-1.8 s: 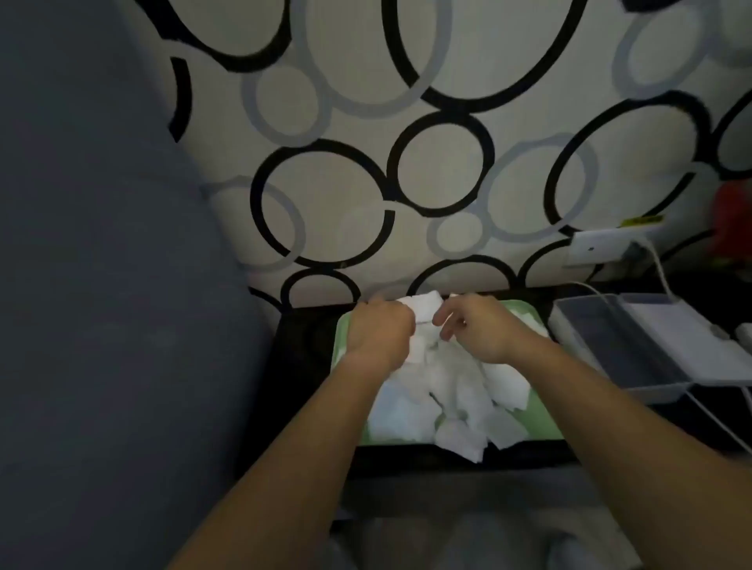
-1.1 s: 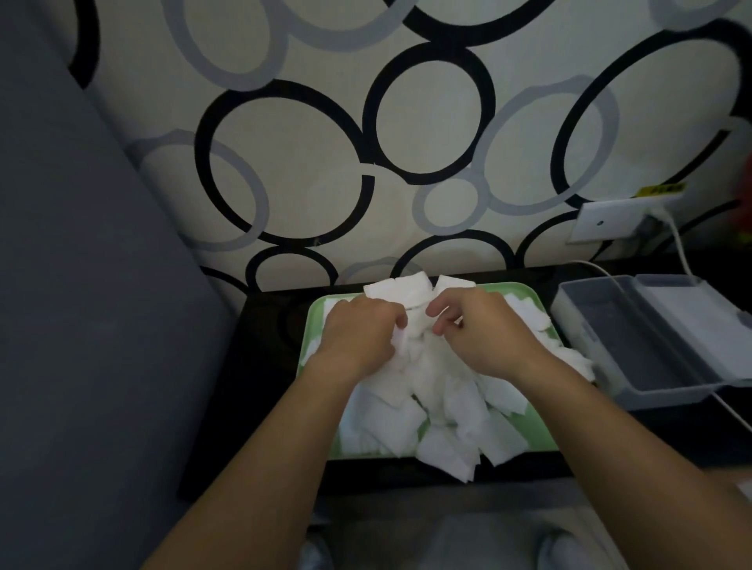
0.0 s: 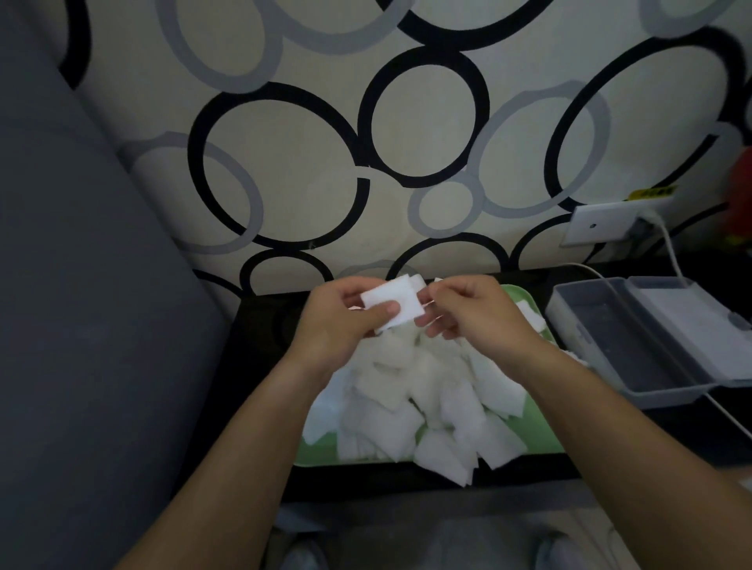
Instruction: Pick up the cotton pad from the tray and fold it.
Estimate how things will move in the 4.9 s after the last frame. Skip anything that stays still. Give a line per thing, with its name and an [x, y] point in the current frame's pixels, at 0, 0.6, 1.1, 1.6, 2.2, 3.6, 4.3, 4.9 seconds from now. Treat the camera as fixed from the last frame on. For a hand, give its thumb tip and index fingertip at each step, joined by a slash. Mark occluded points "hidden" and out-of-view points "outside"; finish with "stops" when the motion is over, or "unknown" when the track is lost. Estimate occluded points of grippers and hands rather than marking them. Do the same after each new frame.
stack of white cotton pads: [392, 302] [343, 294] [384, 312] [431, 314] [421, 324] [425, 310] [421, 327] [418, 325]
left hand: [396, 307]/[392, 287] [346, 296]/[344, 288] [389, 312]/[387, 303] [427, 316]/[441, 303] [417, 329]/[417, 314] [422, 322]/[431, 301] [419, 327]/[420, 313] [416, 321]/[414, 311]
right hand: [430, 292]/[417, 302] [396, 350]/[384, 315] [433, 312]/[424, 301] [437, 312]/[437, 301] [462, 329]/[450, 323] [437, 304]/[443, 299] [468, 393]/[445, 376] [482, 320]/[487, 318]

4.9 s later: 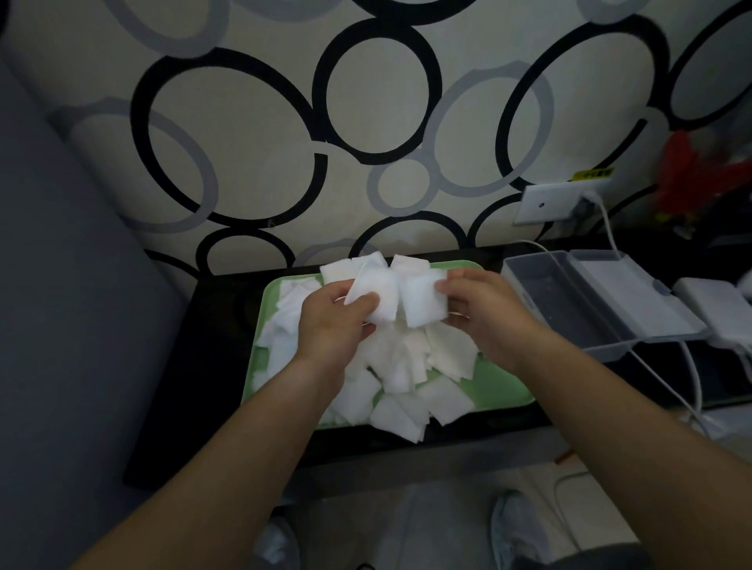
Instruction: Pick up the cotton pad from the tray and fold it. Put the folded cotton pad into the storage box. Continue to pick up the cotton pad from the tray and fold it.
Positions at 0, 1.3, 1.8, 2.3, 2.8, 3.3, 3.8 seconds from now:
stack of white cotton pads: [374, 294] [501, 287] [554, 266] [551, 277] [557, 276] [553, 270] [553, 270]
left hand: [372, 291]/[369, 281] [498, 296]/[484, 282] [554, 308]/[544, 299] [559, 323]/[549, 311] [516, 289]/[510, 289] [429, 310]/[433, 313] [425, 303]/[428, 304]
right hand: [433, 287]/[438, 285] [506, 284]/[499, 271] [563, 256]/[549, 250] [564, 256]/[544, 253] [548, 242]/[533, 238] [502, 334]/[488, 303] [497, 305]/[489, 307]

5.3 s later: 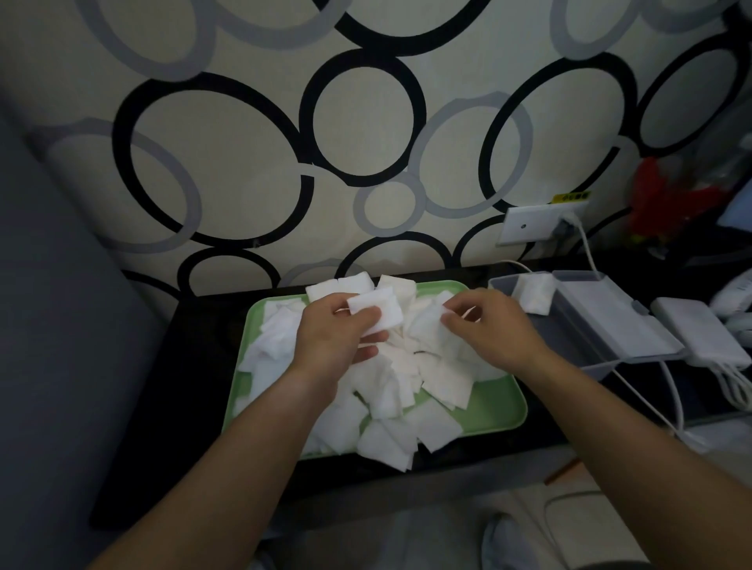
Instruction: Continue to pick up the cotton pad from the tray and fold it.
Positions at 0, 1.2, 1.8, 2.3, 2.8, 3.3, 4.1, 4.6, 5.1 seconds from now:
stack of white cotton pads: [376, 309] [410, 315] [398, 312] [391, 312] [424, 314] [413, 318] [404, 320] [435, 324] [437, 331]
left hand: [376, 307]/[371, 299] [409, 308]/[416, 312] [393, 312]/[399, 307] [387, 312]/[391, 306] [421, 319]/[429, 308] [412, 321]/[412, 311] [405, 321]/[401, 311] [433, 330]/[433, 317] [426, 316]/[437, 324]
right hand: [443, 313]/[439, 312] [429, 304]/[437, 316] [432, 346]/[443, 305] [451, 296]/[450, 290] [433, 312]/[437, 308] [444, 316]/[448, 326] [455, 358]/[461, 351] [450, 323]/[452, 308] [444, 336]/[451, 317]

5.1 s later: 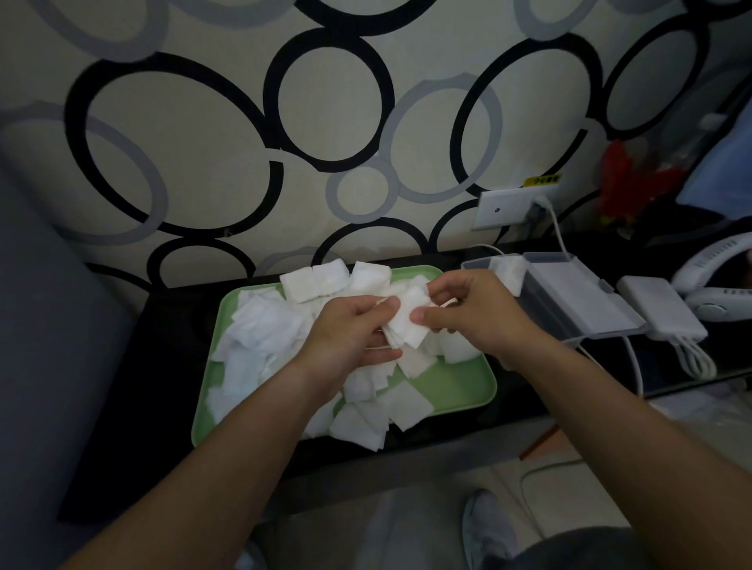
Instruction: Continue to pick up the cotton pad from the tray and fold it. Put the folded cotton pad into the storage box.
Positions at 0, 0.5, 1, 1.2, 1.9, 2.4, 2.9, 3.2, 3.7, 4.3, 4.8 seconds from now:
stack of white cotton pads: [407, 314] [410, 308] [411, 315] [417, 321] [427, 318] [436, 314] [521, 273] [519, 283] stops
left hand: [394, 298]/[407, 306] [388, 297]/[398, 298] [391, 300]/[403, 305] [397, 304]/[411, 308] [402, 307]/[415, 308] [431, 292]/[438, 301] [505, 312]/[503, 298] [511, 321]/[514, 309] [495, 305]/[498, 299] [383, 342]/[395, 342] [390, 359]/[380, 321]
right hand: [412, 318]/[420, 299] [427, 303]/[437, 297] [420, 305]/[414, 277] [410, 326]/[402, 300] [429, 309]/[426, 301] [436, 309]/[446, 287] [536, 268]/[529, 257] [522, 278]/[512, 267] [521, 277]/[516, 253] [398, 403]/[426, 381] [387, 356]/[391, 355]

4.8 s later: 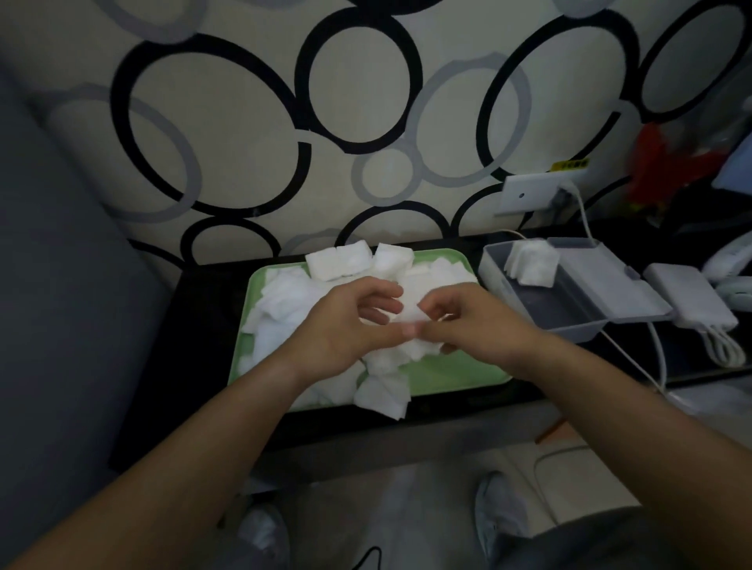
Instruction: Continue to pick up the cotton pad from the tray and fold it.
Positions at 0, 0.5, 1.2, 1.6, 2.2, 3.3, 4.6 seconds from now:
stack of white cotton pads: [410, 317] [356, 303] [347, 301] [381, 298] [399, 279] [394, 296] [344, 281]
left hand: [413, 331]/[405, 296] [360, 304]/[357, 300] [349, 298]/[347, 295] [373, 297]/[369, 289] [388, 286]/[403, 275] [388, 305]/[396, 295] [343, 284]/[341, 278]
right hand: [410, 329]/[414, 329] [389, 375]/[433, 380] [397, 388]/[406, 384] [409, 302]/[400, 289] [403, 284]/[401, 279] [438, 250]/[446, 255] [394, 345]/[405, 338]

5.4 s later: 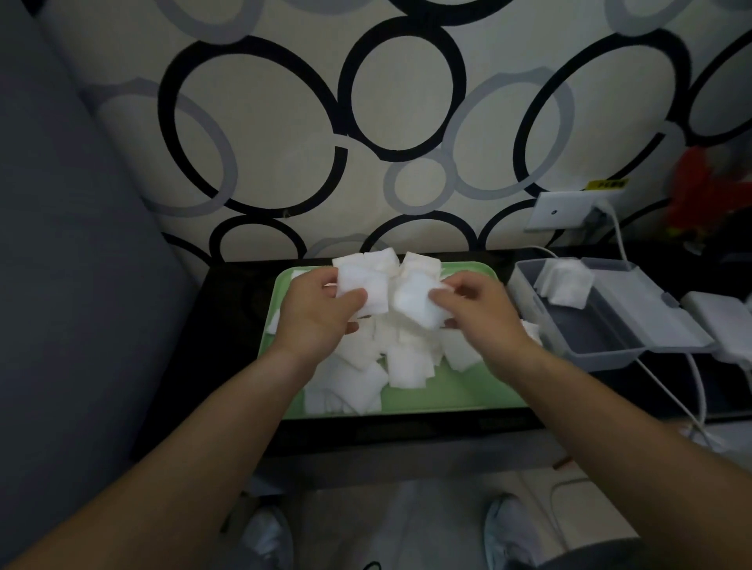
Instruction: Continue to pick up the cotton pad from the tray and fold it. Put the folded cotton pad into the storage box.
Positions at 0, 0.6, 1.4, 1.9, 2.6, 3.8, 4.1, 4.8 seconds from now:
stack of white cotton pads: [363, 290] [423, 309] [374, 292] [410, 288] [470, 276] [578, 292] stops
left hand: [362, 292]/[362, 280] [421, 311]/[430, 299] [375, 290]/[377, 281] [411, 293]/[410, 283] [471, 286]/[477, 275] [555, 322]/[569, 310] [516, 301]/[537, 291] [326, 232]/[330, 223]
right hand: [430, 291]/[433, 296] [427, 302]/[429, 291] [409, 363]/[408, 343] [429, 297]/[425, 293] [478, 279]/[482, 259] [590, 281]/[575, 265] [576, 266]/[569, 248] [396, 264]/[379, 239]

